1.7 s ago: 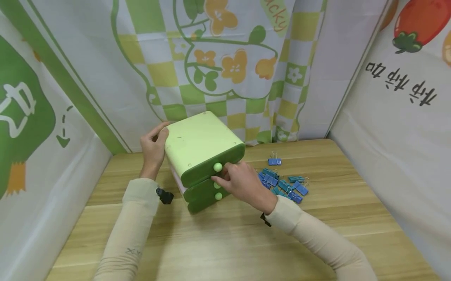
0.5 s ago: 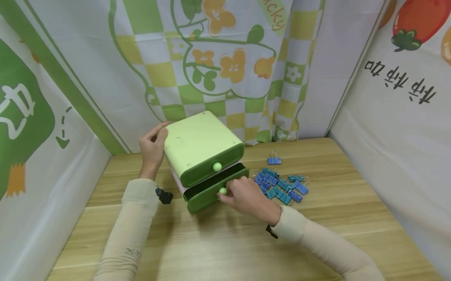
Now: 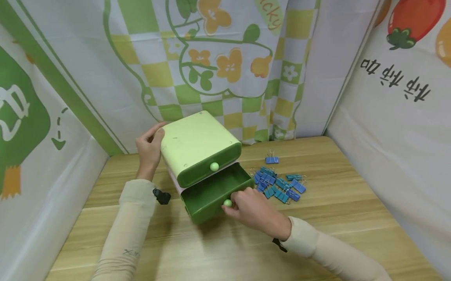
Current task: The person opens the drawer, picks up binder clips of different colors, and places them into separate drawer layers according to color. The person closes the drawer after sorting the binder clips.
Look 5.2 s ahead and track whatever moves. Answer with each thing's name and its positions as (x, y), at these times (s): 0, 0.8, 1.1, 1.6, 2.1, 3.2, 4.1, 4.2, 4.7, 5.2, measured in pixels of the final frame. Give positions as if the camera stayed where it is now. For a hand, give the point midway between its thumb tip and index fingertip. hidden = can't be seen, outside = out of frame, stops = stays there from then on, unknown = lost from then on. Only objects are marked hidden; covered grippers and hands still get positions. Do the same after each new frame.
teal binder clip: (281, 197) (281, 197) (281, 197) (281, 197) (281, 197) (266, 199) (242, 172) (238, 175) (222, 191) (206, 205)
right hand: (225, 206) (229, 218) (246, 207) (260, 184) (258, 184) (261, 187) (243, 164) (239, 166) (222, 182) (204, 197)

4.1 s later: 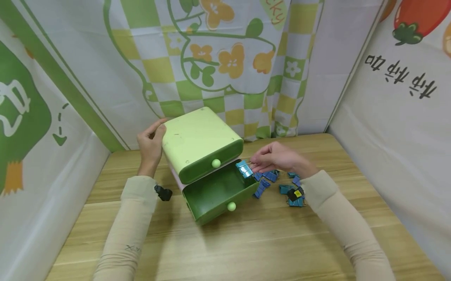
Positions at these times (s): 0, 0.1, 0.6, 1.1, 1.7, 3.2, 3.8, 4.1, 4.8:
teal binder clip: (244, 169) (240, 172) (224, 189) (207, 202) (200, 208) stops
teal binder clip: (288, 187) (288, 187) (288, 187) (288, 187) (288, 187) (288, 187) (288, 187) (288, 187) (274, 191)
right hand: (245, 161) (240, 163) (223, 179) (206, 194) (199, 201) (252, 176) (279, 183) (286, 186) (271, 186)

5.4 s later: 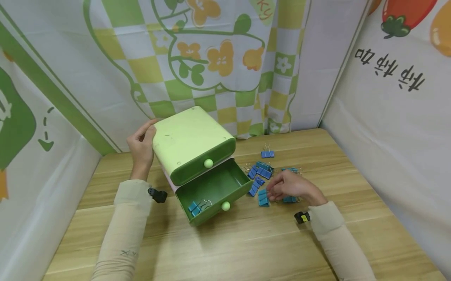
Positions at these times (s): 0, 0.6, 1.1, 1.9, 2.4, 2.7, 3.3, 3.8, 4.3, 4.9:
teal binder clip: (264, 198) (268, 185) (257, 165) (216, 189) (205, 200) (202, 204) stops
right hand: (262, 189) (268, 176) (257, 155) (213, 176) (202, 190) (201, 193) (210, 181) (244, 176) (267, 179) (277, 185)

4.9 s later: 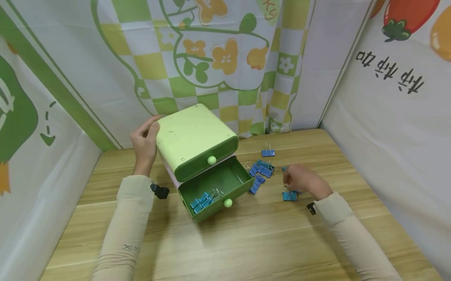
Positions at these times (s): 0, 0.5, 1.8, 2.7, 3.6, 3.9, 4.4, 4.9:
teal binder clip: (290, 196) (285, 198) (260, 175) (231, 178) (214, 195) stops
right hand: (278, 184) (276, 186) (259, 164) (230, 168) (213, 187) (214, 188) (232, 160) (257, 153)

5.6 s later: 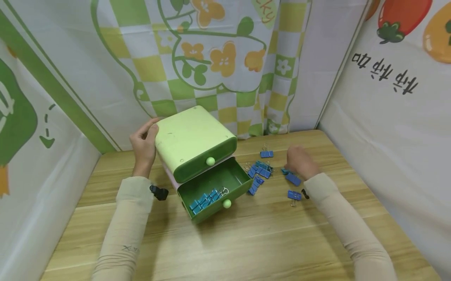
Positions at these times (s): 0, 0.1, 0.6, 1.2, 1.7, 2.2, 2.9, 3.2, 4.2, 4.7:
teal binder clip: (285, 171) (285, 172) (283, 172) (279, 172) (275, 172) (274, 164) (263, 160) (254, 162) (223, 183) (226, 178)
right hand: (281, 167) (281, 169) (281, 166) (276, 171) (272, 168) (273, 160) (259, 156) (252, 158) (220, 177) (223, 171)

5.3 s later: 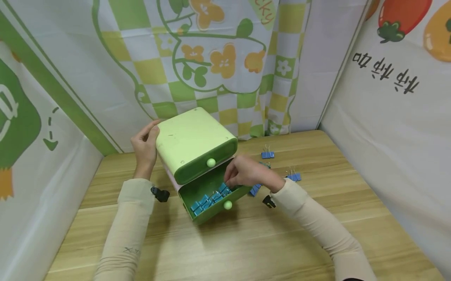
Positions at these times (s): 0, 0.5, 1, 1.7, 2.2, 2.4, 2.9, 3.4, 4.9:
small teal binder clip: (270, 179) (270, 179) (270, 179) (270, 179) (270, 179) (271, 179) (273, 179) (266, 167) hidden
right hand: (221, 184) (224, 182) (238, 162) (263, 178) (266, 180) (270, 181) (270, 175) (262, 163) (239, 162)

